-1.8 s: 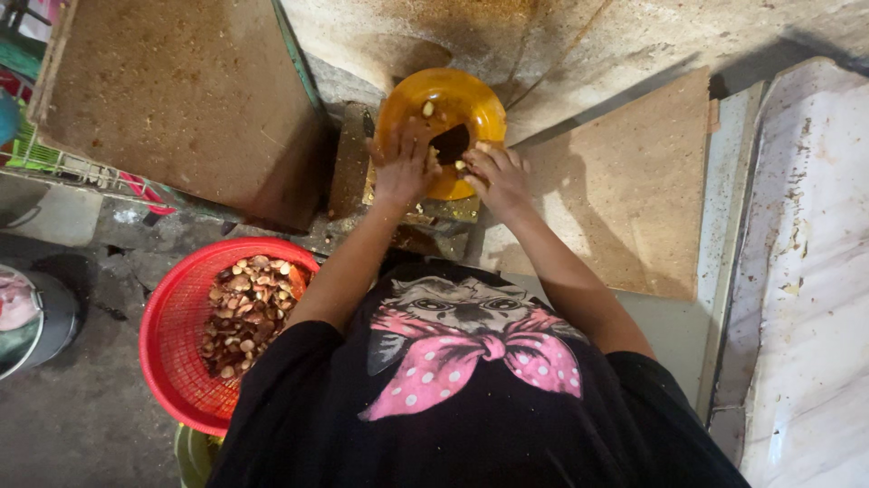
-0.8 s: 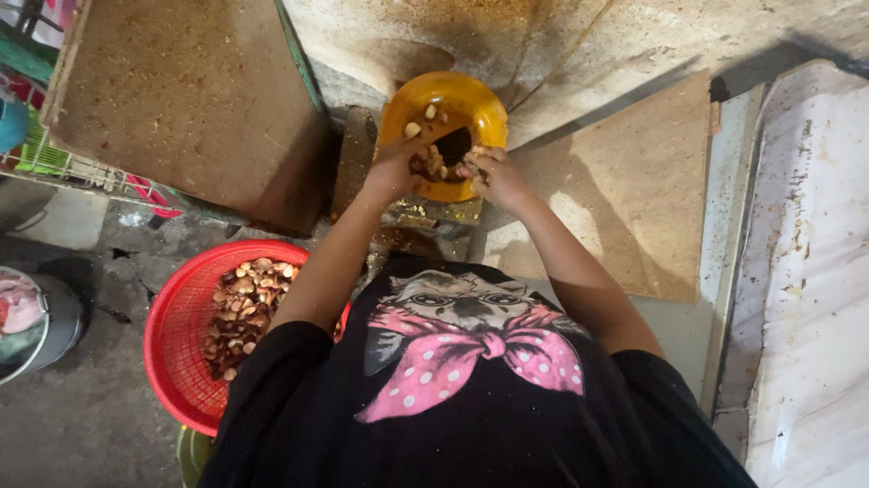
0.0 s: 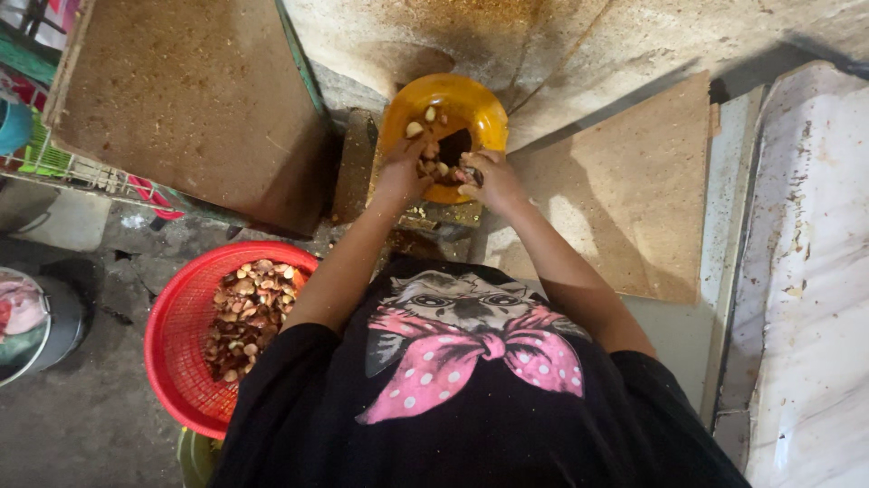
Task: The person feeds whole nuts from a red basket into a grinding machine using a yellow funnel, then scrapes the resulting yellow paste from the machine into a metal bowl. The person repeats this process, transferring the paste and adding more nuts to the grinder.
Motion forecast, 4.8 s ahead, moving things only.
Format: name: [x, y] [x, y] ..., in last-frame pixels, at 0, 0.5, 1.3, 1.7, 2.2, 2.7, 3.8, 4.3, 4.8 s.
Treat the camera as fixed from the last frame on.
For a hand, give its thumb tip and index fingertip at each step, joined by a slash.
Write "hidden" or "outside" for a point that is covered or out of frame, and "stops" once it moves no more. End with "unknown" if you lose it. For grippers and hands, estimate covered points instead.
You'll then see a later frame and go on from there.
handful of brown nuts: [443, 167] [449, 166] [448, 162] [447, 165] [444, 137] [444, 139] hidden hidden hidden
left hand: [432, 181]/[426, 135] [437, 182]/[435, 152] [436, 177]/[437, 147] [422, 163]/[420, 136] [435, 170]/[418, 122] [440, 176]/[433, 137] [357, 167]/[349, 157] [310, 206]/[303, 197] [233, 282]/[207, 286]
right hand: [461, 192]/[467, 154] [463, 188]/[472, 152] [455, 186]/[465, 143] [468, 162]/[468, 142] [456, 154]/[462, 130] [467, 138]/[456, 126] [446, 173]/[438, 164] [499, 133]/[502, 126] [428, 176]/[428, 168]

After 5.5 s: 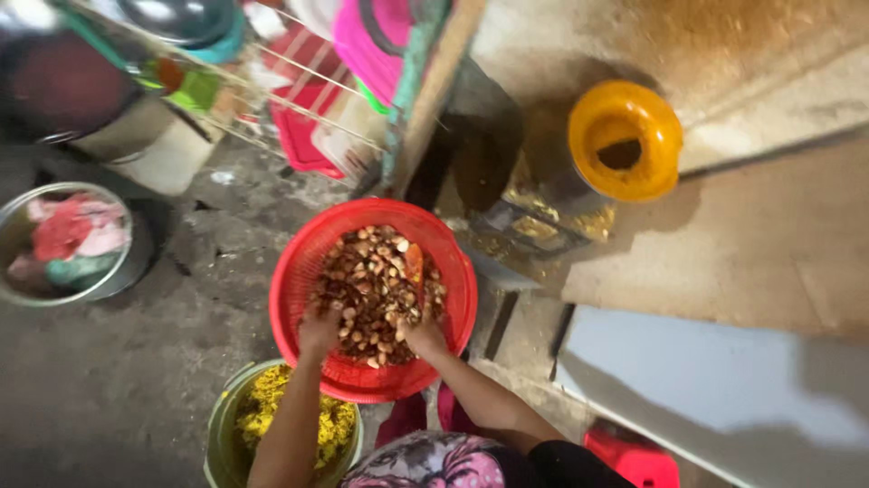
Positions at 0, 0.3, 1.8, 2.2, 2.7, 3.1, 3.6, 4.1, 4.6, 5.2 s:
handful of brown nuts: hidden hidden [369, 314] [368, 306] [372, 289] [389, 267] [543, 137] [566, 112] [562, 108] [576, 122]
left hand: [338, 308]/[320, 302] [336, 304]/[323, 310] [353, 294]/[344, 299] [351, 291]/[337, 291] [381, 279]/[361, 269] [401, 252]/[381, 244] [570, 130]/[547, 115] [558, 81]/[532, 87] [562, 84]/[531, 91] [577, 94]/[550, 82]
right hand: [399, 320]/[424, 300] [397, 309]/[422, 294] [397, 285]/[370, 300] [379, 281]/[372, 285] [391, 268]/[380, 268] [411, 241]/[396, 242] [578, 116]/[552, 119] [565, 75]/[547, 84] [568, 78]/[560, 90] [594, 83]/[587, 81]

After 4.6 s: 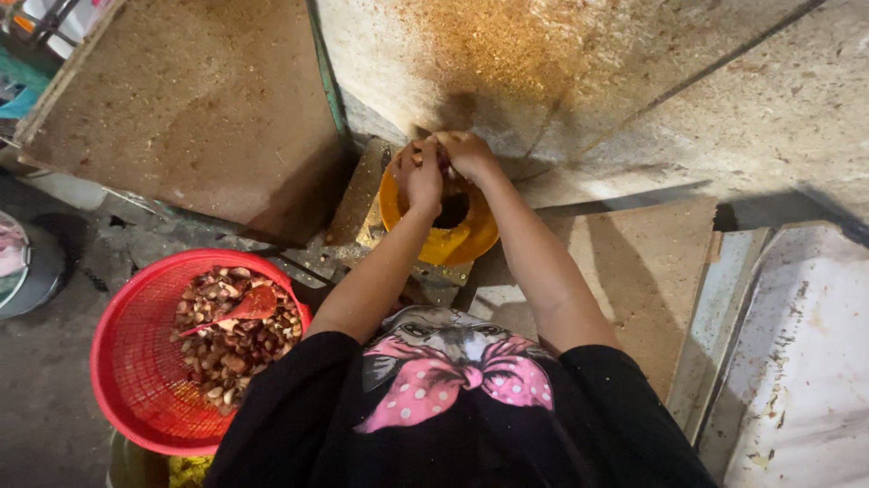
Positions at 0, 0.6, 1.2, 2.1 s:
handful of brown nuts: [437, 161] [449, 176] [449, 183] [447, 183]
left hand: [432, 140]/[414, 143] [450, 153]/[435, 140] [453, 164]/[455, 146] [440, 177]/[443, 147]
right hand: [442, 138]/[440, 147] [457, 145]/[458, 144] [458, 151]/[457, 143] [456, 158]/[459, 141]

